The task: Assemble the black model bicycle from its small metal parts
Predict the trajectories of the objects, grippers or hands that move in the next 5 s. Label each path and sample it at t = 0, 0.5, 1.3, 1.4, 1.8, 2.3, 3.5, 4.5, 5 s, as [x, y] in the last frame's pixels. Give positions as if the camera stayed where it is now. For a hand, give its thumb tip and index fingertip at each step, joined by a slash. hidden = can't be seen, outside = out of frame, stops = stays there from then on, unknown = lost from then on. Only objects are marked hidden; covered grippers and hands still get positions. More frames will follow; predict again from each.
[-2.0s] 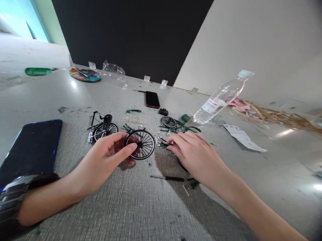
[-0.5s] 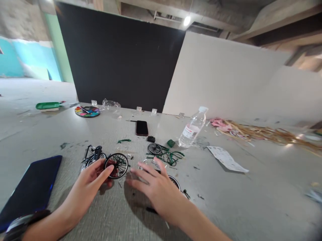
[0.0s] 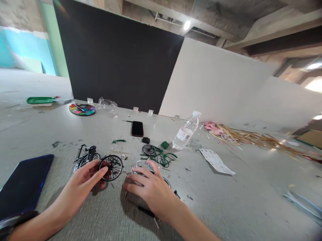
green and silver model handlebar: [139, 169] [139, 169] [139, 169] [139, 169] [139, 169] [139, 169] [137, 178] [136, 187] [136, 187]
left hand: [111, 167]/[109, 167] [109, 168]/[108, 168] [109, 167]/[108, 168] [109, 167]/[107, 169] [110, 167]/[109, 170] [109, 168]/[108, 168] [110, 168]/[108, 169] [111, 170]/[110, 171] [112, 170]/[110, 173]
right hand: [134, 186]/[125, 187] [133, 190]/[128, 191] [144, 177]/[136, 179] [145, 178]/[134, 175] [134, 176]/[131, 179] [150, 174]/[144, 172] [145, 178]/[140, 179] [141, 173]/[138, 174] [140, 172]/[138, 174]

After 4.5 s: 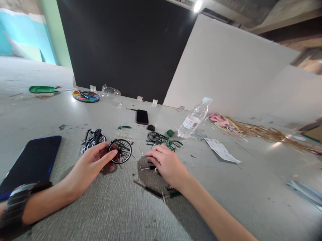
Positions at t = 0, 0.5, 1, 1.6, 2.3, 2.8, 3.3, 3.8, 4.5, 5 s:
black model bicycle wheel with fork: [120, 151] [122, 152] [122, 152] [125, 156] [131, 169] [130, 169] [130, 169] [130, 169] [130, 170] [126, 157]
tiny silver screw: hidden hidden hidden [145, 148] [137, 158] [142, 155] [139, 155] [140, 156] [141, 161] [149, 152]
left hand: [120, 150]/[119, 152] [122, 151]/[120, 154] [122, 151]/[120, 154] [124, 157]/[123, 157] [129, 170]/[131, 168] [127, 169]/[129, 168] [128, 169]/[129, 169] [127, 169]/[129, 169] [128, 170]/[130, 169] [126, 158]/[124, 162]
right hand: [149, 157]/[146, 158] [147, 156]/[145, 159] [145, 157]/[142, 157] [150, 149]/[145, 151] [145, 157]/[138, 159] [146, 156]/[140, 154] [145, 157]/[138, 156] [146, 156]/[140, 158] [142, 162]/[143, 162] [151, 152]/[150, 151]

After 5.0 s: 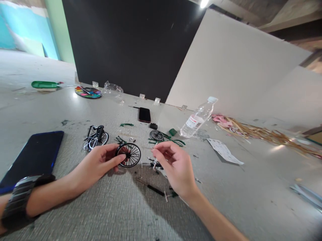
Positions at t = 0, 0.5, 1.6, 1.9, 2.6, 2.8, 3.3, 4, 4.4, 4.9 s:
black model bicycle wheel with fork: [129, 155] [129, 155] [132, 160] stops
tiny silver screw: [152, 151] [143, 164] [131, 171] [129, 171] [128, 172] [130, 171] [131, 171] [133, 170] stops
left hand: [129, 155]/[126, 160] [128, 155]/[125, 159] [129, 163]/[134, 146] [128, 164]/[133, 148] [128, 166]/[133, 150] [129, 163]/[134, 148] [128, 165]/[134, 149] [127, 167]/[135, 148] stops
right hand: [154, 151]/[154, 150] [148, 163]/[145, 163] [136, 167]/[137, 170] [134, 168]/[137, 171] [133, 170]/[136, 173] [136, 168]/[137, 172] [137, 168]/[137, 172] [141, 166]/[139, 171] [140, 165]/[139, 170] [138, 164]/[140, 168]

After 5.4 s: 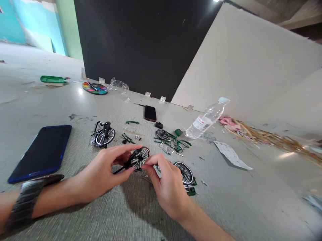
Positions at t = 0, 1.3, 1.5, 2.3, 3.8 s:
left hand: [132, 165]/[141, 146] [134, 167]/[142, 149] [134, 168]/[142, 150] [134, 169]/[144, 149] [136, 173]/[145, 152]

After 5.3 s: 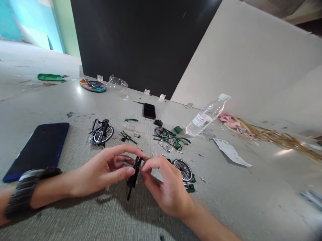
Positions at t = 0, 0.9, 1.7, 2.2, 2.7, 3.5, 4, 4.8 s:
left hand: [135, 168]/[144, 156] [134, 169]/[143, 155] [134, 167]/[143, 154] [134, 169]/[143, 155] [134, 169]/[146, 153] [137, 172]/[140, 152] [137, 179]/[141, 160] [137, 177]/[136, 170]
right hand: [146, 173]/[143, 173] [145, 172]/[141, 175] [147, 170]/[144, 172] [147, 168]/[146, 170] [142, 168]/[146, 169] [145, 167]/[148, 166] [143, 172]/[143, 168] [143, 174]/[144, 164]

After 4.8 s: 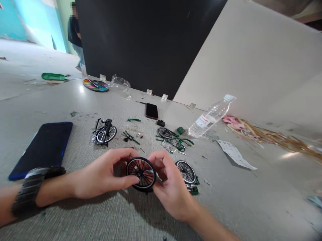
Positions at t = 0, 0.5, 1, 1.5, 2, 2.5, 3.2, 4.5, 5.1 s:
black model bicycle wheel with fork: [140, 173] [139, 174] [139, 172] [137, 171] [134, 166] [134, 161] [134, 161] [135, 159] [134, 162]
left hand: [141, 179]/[139, 172] [138, 181]/[139, 175] [137, 176]/[142, 172] [136, 175]/[142, 167] [134, 170]/[137, 162] [136, 164]/[134, 161] [136, 164]/[133, 162] [138, 162]/[132, 158] [136, 164]/[139, 158]
right hand: [147, 176]/[148, 166] [146, 180]/[145, 162] [144, 177]/[147, 161] [145, 181]/[145, 164] [150, 167]/[145, 162] [165, 156]/[159, 155] [164, 163]/[162, 164] [172, 155]/[168, 157] [173, 155]/[170, 157]

